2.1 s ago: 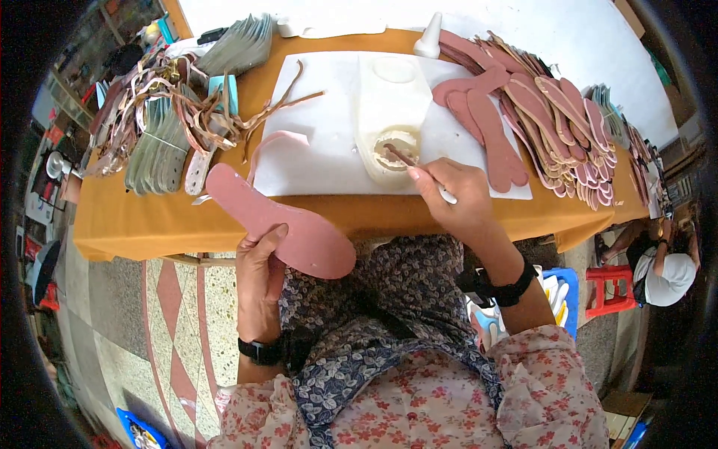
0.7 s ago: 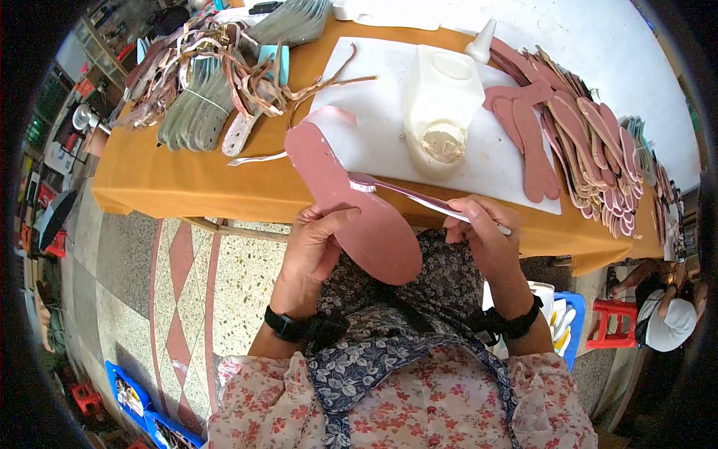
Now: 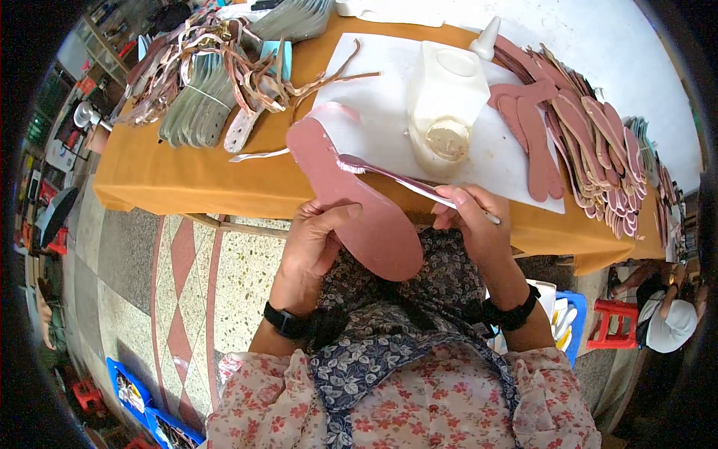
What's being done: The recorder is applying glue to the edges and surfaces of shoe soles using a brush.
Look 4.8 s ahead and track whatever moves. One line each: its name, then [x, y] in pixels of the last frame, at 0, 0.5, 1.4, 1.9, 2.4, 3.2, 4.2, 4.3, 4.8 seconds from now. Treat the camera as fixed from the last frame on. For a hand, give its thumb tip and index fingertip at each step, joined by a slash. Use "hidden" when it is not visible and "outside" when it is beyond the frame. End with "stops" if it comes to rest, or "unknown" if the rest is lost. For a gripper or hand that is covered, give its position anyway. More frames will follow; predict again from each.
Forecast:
pink shoe insole: [352, 204] [326, 190] [291, 185] [292, 186] [294, 187] [299, 181] [327, 195] [331, 195] [330, 186]
maroon and white toothbrush: [418, 186] [438, 205] [493, 192] [463, 161] [471, 158] [460, 224] [431, 203] [429, 200] [446, 181]
left hand: [354, 209]/[356, 198] [325, 191]/[328, 181] [291, 181]/[290, 166] [289, 184]/[290, 172] [292, 185]/[293, 174] [295, 179]/[295, 166] [319, 191]/[321, 173] [323, 194]/[326, 176] [330, 187]/[328, 170]
right hand: [457, 191]/[437, 192] [474, 213]/[457, 215] [528, 210]/[509, 208] [464, 167]/[467, 168] [477, 163]/[479, 170] [509, 242]/[482, 240] [470, 214]/[449, 211] [467, 211]/[445, 209] [441, 231]/[447, 211]

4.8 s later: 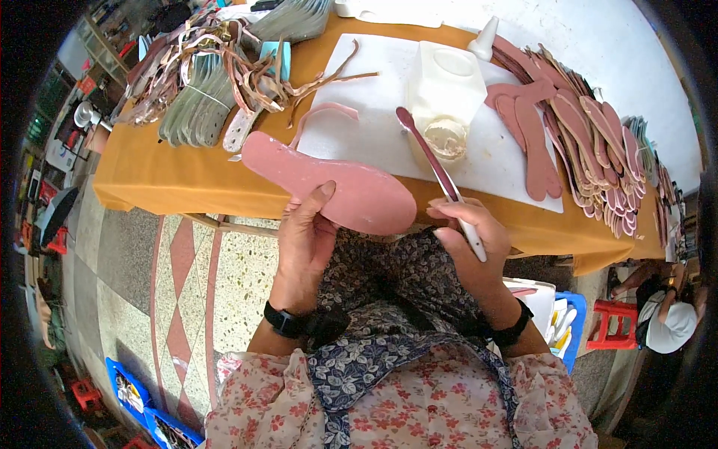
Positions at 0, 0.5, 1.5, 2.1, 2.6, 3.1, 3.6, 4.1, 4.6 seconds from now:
pink shoe insole: [328, 185] [356, 192] [411, 238] [295, 186] [292, 184] [292, 185] [292, 186] [286, 185] [283, 185]
maroon and white toothbrush: [443, 180] [443, 160] [456, 182] [475, 175] [460, 162] [457, 161] [465, 161] [467, 165] [484, 143]
left hand: [328, 186]/[327, 169] [348, 201]/[351, 186] [361, 261]/[366, 248] [301, 214]/[299, 199] [297, 212]/[293, 198] unknown
right hand: [439, 230]/[444, 210] [444, 206]/[446, 191] [468, 235]/[465, 219] [474, 197]/[479, 180] [457, 174]/[459, 165] [455, 169]/[454, 162] [469, 175]/[466, 167] [464, 172]/[468, 170] [494, 118]/[482, 145]

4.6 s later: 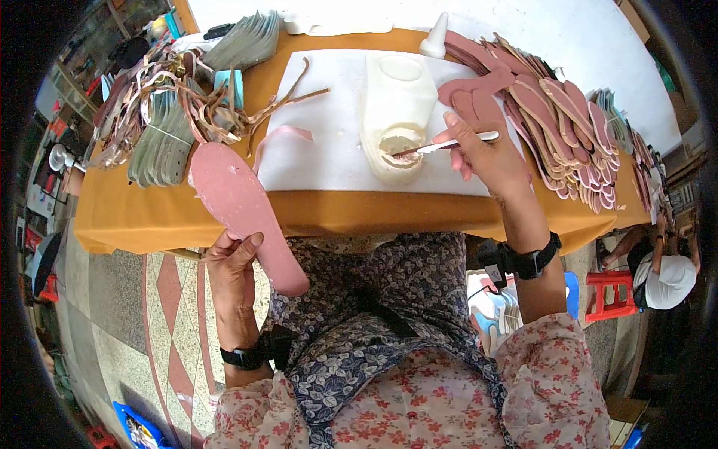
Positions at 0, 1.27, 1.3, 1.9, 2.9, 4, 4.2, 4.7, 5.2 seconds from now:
pink shoe insole: [248, 216] [280, 211] [279, 211] [287, 215] [312, 218] [276, 223] stops
maroon and white toothbrush: [440, 146] [396, 237] [394, 237] [383, 221] [370, 170] [435, 165] [420, 164] [424, 163] [422, 171]
left hand: [256, 239]/[252, 224] [270, 209]/[271, 195] [270, 209]/[272, 195] [275, 213]/[280, 201] [311, 226]/[309, 212] [268, 221]/[269, 210] [266, 222]/[267, 208] stops
right hand: [446, 119]/[438, 147] [445, 242]/[422, 237] [443, 242]/[420, 237] [426, 231]/[406, 224] [409, 181]/[390, 173] [439, 168]/[440, 173] [414, 168]/[420, 170] [427, 165]/[430, 169] [418, 171]/[432, 181]

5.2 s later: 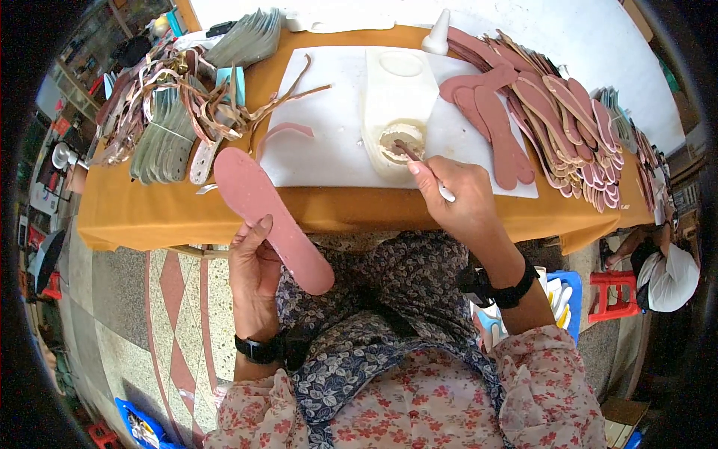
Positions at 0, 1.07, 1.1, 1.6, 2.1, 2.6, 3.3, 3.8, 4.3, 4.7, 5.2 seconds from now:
pink shoe insole: [273, 219] [292, 214] [292, 214] [299, 215] [317, 217] [331, 219] [312, 216] [282, 217] [274, 218] stops
maroon and white toothbrush: [422, 167] [412, 207] [410, 207] [390, 211] [393, 183] [380, 149] [409, 178] [443, 168] [419, 159] [424, 157] [425, 163]
left hand: [264, 220]/[263, 205] [286, 214]/[284, 201] [286, 214]/[284, 201] [295, 214]/[295, 202] [315, 225]/[313, 211] [333, 237]/[331, 216] [311, 222]/[310, 212] [274, 214]/[271, 202] [265, 215]/[263, 201] stops
right hand: [418, 167]/[432, 178] [467, 207]/[439, 210] [466, 209]/[437, 212] [437, 214]/[414, 215] [435, 191]/[414, 187] [421, 153]/[399, 151] [450, 187]/[427, 185] [452, 174]/[450, 177] [414, 159]/[422, 164] [424, 157]/[432, 168] [424, 155]/[433, 170]

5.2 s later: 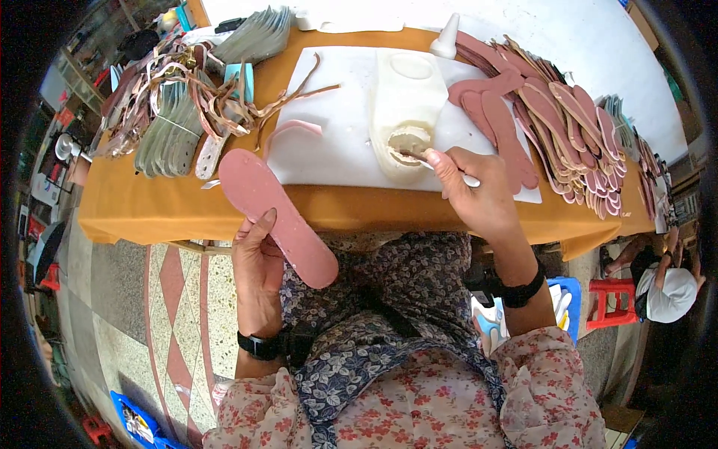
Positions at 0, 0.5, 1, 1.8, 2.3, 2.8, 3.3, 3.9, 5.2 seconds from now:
pink shoe insole: [277, 216] [275, 216] [278, 196] [291, 202] [301, 204] [277, 209] [268, 211] [265, 211] [277, 197]
maroon and white toothbrush: [433, 165] [456, 162] [433, 222] [402, 220] [396, 205] [469, 176] [434, 164] [422, 169] [439, 227]
left hand: [268, 212]/[267, 197] [265, 213]/[266, 196] [264, 191]/[266, 179] [270, 195]/[278, 184] [288, 198]/[290, 188] [264, 203]/[264, 189] [251, 205]/[257, 193] [252, 207]/[255, 193] [262, 187]/[262, 177]
right hand: [432, 157]/[441, 172] [487, 152]/[463, 167] [498, 227]/[466, 233] [458, 223]/[431, 228] [452, 205]/[423, 213] [494, 181]/[480, 183] [435, 167]/[443, 177] [405, 169]/[422, 177] [494, 221]/[470, 221]

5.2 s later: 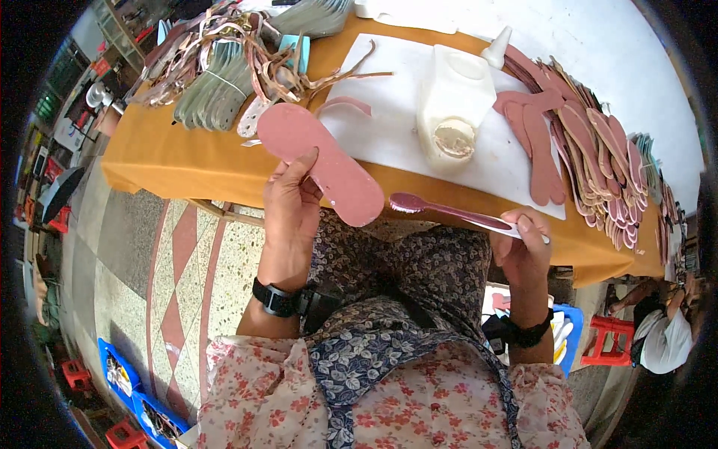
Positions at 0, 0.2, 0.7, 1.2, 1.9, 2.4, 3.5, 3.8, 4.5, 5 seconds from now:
pink shoe insole: [321, 163] [325, 163] [334, 166] [342, 172] [344, 171] [333, 166] [294, 167] [286, 172] stops
maroon and white toothbrush: [473, 218] [469, 214] [459, 224] [455, 214] [453, 205] [453, 213] [495, 185] [482, 179] [459, 161] [468, 158]
left hand: [309, 150]/[310, 141] [314, 150]/[314, 141] [321, 152]/[323, 145] [328, 155]/[333, 146] [331, 156]/[335, 148] [320, 153]/[323, 145] [282, 159]/[284, 148] [275, 164]/[274, 153] unknown
right hand: [525, 220]/[502, 217] [520, 215]/[498, 214] [511, 222]/[487, 219] [506, 208]/[483, 209] [505, 201]/[481, 204] [503, 211]/[480, 213] [507, 205]/[505, 198] [475, 201]/[486, 187] [439, 171]/[458, 158] [468, 167]/[468, 163]

